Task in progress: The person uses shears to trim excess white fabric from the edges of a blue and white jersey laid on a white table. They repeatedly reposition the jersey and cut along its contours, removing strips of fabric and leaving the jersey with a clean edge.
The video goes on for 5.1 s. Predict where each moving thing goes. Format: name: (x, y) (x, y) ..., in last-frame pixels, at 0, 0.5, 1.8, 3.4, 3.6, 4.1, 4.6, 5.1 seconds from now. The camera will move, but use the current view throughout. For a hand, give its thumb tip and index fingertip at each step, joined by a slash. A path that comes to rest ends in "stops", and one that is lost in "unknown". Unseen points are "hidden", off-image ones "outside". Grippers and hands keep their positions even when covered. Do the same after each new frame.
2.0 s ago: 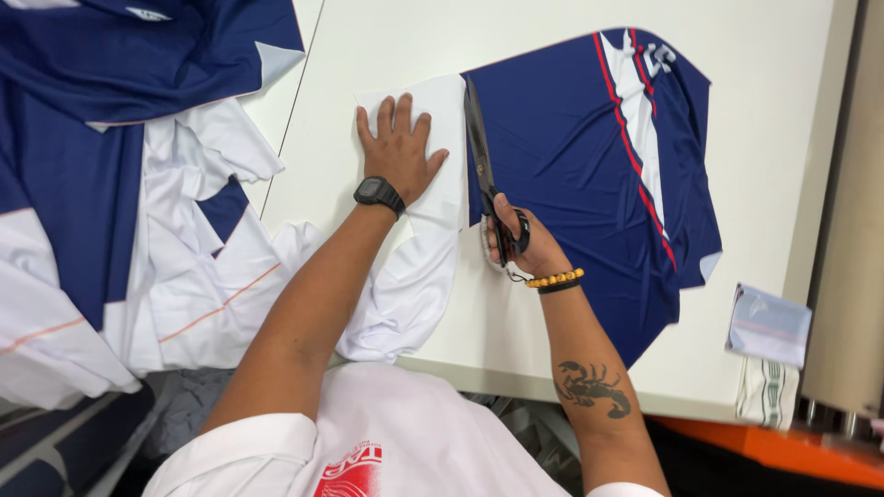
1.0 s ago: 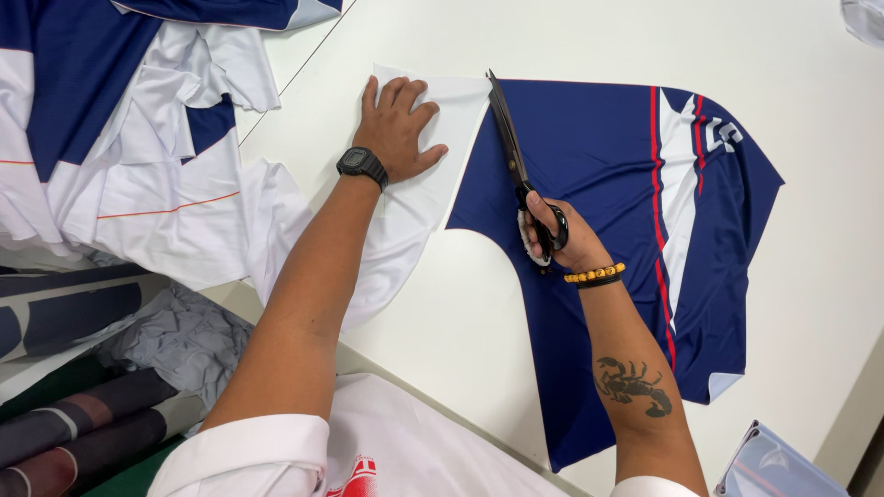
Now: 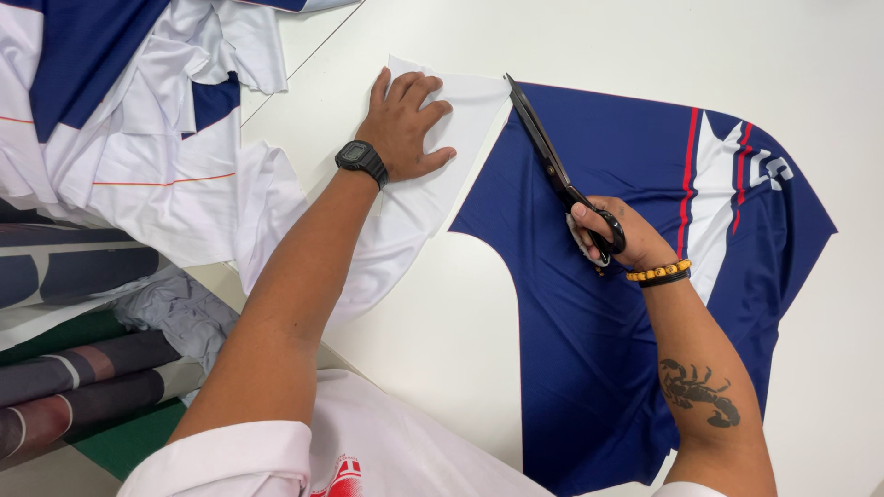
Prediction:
black tailor's shears: (564, 186) (570, 245) (467, 281) (730, 449) (733, 461) (738, 491) stops
navy jersey panel numbered 31: (635, 262) (635, 262) (635, 262) (640, 272) (645, 346) (557, 264) (515, 422) outside
white fabric offcut: (407, 214) (389, 236) (370, 221) hidden hidden hidden hidden hidden
left hand: (446, 155)/(442, 113) (424, 258)/(412, 194) (372, 226)/(374, 213) (471, 367)/(488, 354) (406, 317)/(419, 304) (340, 271)/(362, 257) (277, 225)/(293, 220) unknown
right hand: (571, 203)/(581, 234) (607, 285)/(585, 295) (470, 304)/(474, 323) (681, 423)/(687, 452) unknown

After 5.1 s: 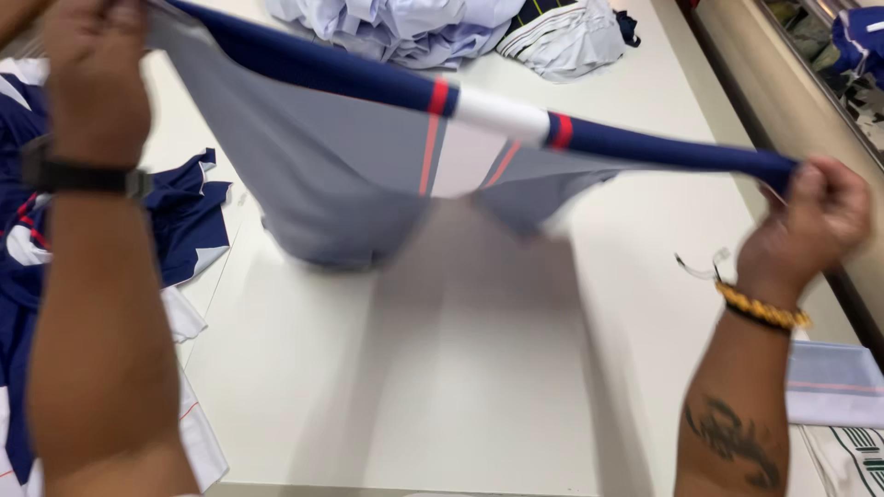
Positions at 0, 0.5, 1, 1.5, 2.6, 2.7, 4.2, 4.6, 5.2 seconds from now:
navy jersey panel numbered 31: (463, 138) (448, 228) (426, 272) (430, 286) (420, 296) stops
navy jersey panel with white and red stripe: (180, 214) (180, 214) (180, 214) (180, 214) (180, 214) (180, 214) (171, 240) (278, 167) hidden
left hand: (144, 38)/(162, 44) (274, 304)/(282, 293) (295, 371)/(281, 344) (311, 390)/(289, 363) (305, 403)/(279, 371) (306, 406)/(281, 373) (61, 293)/(45, 269) unknown
right hand: (796, 178)/(799, 174) (613, 305)/(611, 299) (544, 386)/(557, 372) (519, 242)/(527, 236) (549, 402)/(569, 364) (552, 413)/(576, 376) (227, 215)/(206, 207) (316, 212)/(310, 199) unknown

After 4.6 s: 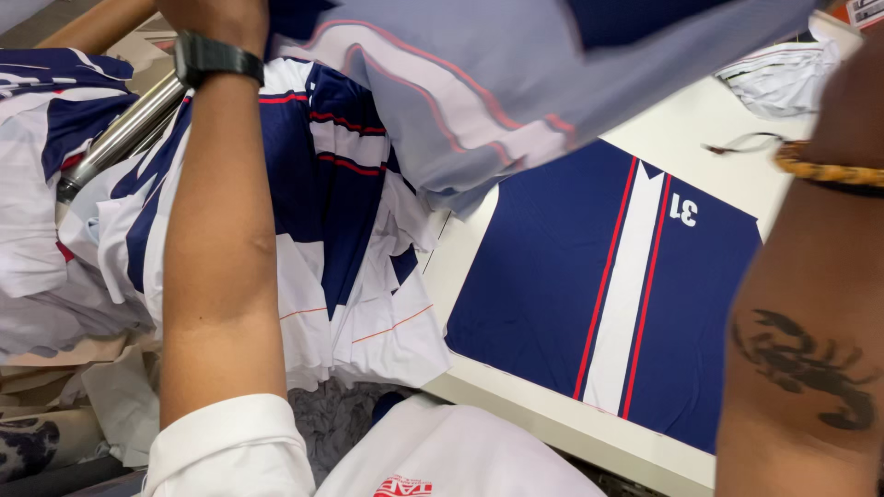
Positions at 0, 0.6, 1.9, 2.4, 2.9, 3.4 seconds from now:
navy jersey panel with white and red stripe: (497, 90) hidden (545, 265) (513, 297) (572, 301) (615, 349)

